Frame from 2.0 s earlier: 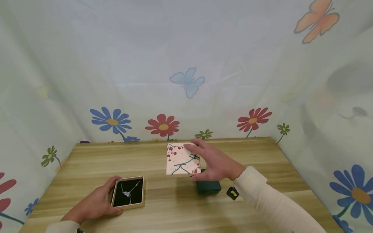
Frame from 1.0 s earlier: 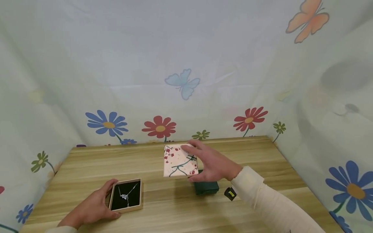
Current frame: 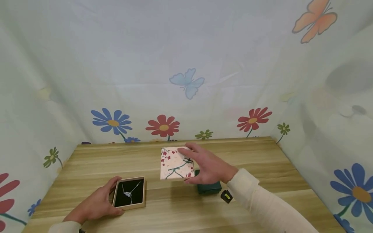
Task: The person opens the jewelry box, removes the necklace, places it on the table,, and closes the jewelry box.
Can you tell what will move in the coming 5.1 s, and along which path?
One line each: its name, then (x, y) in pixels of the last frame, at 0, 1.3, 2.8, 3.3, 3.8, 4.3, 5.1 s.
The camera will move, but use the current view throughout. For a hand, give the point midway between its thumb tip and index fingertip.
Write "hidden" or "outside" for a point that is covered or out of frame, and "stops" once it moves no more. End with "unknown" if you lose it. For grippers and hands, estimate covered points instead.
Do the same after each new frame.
floral pink box lid: (177, 163) (166, 170) (152, 179) (147, 182) (144, 185) (141, 187) (135, 190)
right hand: (178, 164) (167, 170) (153, 178) (149, 182) (146, 183) (142, 186) (137, 189)

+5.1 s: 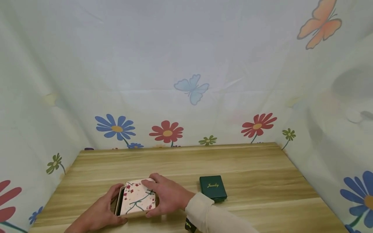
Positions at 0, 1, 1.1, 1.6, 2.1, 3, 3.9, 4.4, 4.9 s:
floral pink box lid: (139, 197) (135, 199) (135, 199) (145, 194) (158, 188) (170, 190) (173, 192) stops
right hand: (140, 196) (137, 197) (137, 197) (147, 192) (159, 187) (171, 188) (173, 192) (174, 194) (163, 190)

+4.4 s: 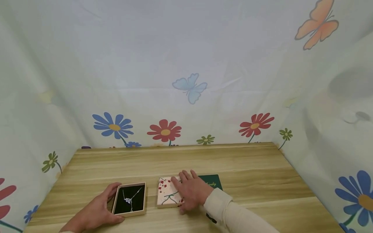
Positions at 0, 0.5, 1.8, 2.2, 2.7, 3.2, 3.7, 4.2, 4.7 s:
silver pendant necklace: (129, 200) (129, 200) (129, 200) (129, 200) (124, 194) (125, 193) (129, 201) (133, 196) (136, 188)
right hand: (171, 193) (160, 189) (127, 202) (128, 203) (126, 203) (125, 203) (129, 199) (129, 189) (130, 182)

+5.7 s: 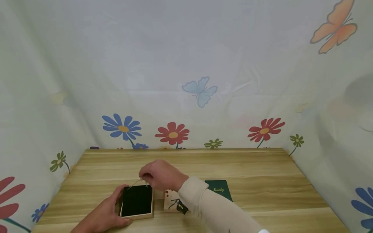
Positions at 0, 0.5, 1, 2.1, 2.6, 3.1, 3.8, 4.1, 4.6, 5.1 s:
silver pendant necklace: (145, 183) (145, 183) (144, 184) (141, 183) (141, 182) (142, 182) (142, 185) (141, 193) (138, 202) (138, 202)
left hand: (130, 200) (130, 198) (131, 181) (138, 176) (138, 176) (138, 176) (140, 180) (139, 188) (127, 184) (126, 190)
right hand: (138, 177) (137, 176) (136, 175) (140, 170) (142, 185) (141, 187) (139, 187) stops

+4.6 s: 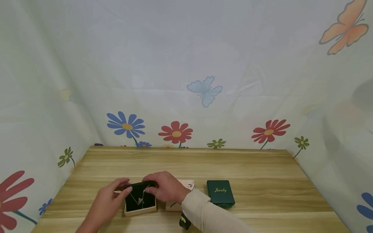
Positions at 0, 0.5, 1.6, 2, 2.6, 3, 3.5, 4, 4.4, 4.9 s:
black foam insert: (140, 196) (141, 196) (141, 193) (139, 192) (142, 189) (145, 191) (146, 193) (147, 196) (148, 201) (146, 209)
silver pendant necklace: (140, 200) (140, 200) (135, 190) (134, 185) (141, 173) (150, 166) (151, 161) (154, 156) (163, 153) (170, 150)
left hand: (130, 182) (129, 188) (131, 186) (130, 179) (133, 177) (135, 179) (137, 181) (138, 185) (140, 190) (137, 195)
right hand: (141, 184) (141, 184) (140, 192) (139, 186) (143, 171) (142, 161) (144, 150) (150, 143) (156, 136) (164, 131)

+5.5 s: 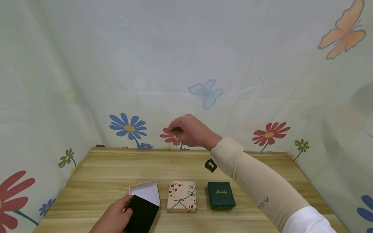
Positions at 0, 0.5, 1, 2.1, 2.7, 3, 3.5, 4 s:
black foam insert: (140, 216) (133, 214) (127, 214) (126, 210) (126, 203) (131, 197) (136, 195) (147, 195)
silver pendant necklace: (173, 152) (173, 156) (171, 150) (162, 181) (164, 187) (164, 192) (163, 195) (164, 218)
left hand: (132, 199) (127, 200) (123, 197) (124, 205) (123, 199) (126, 193) (131, 191) (142, 191)
right hand: (168, 134) (166, 136) (166, 136) (159, 173) (157, 218) (158, 229) (155, 218) (153, 192)

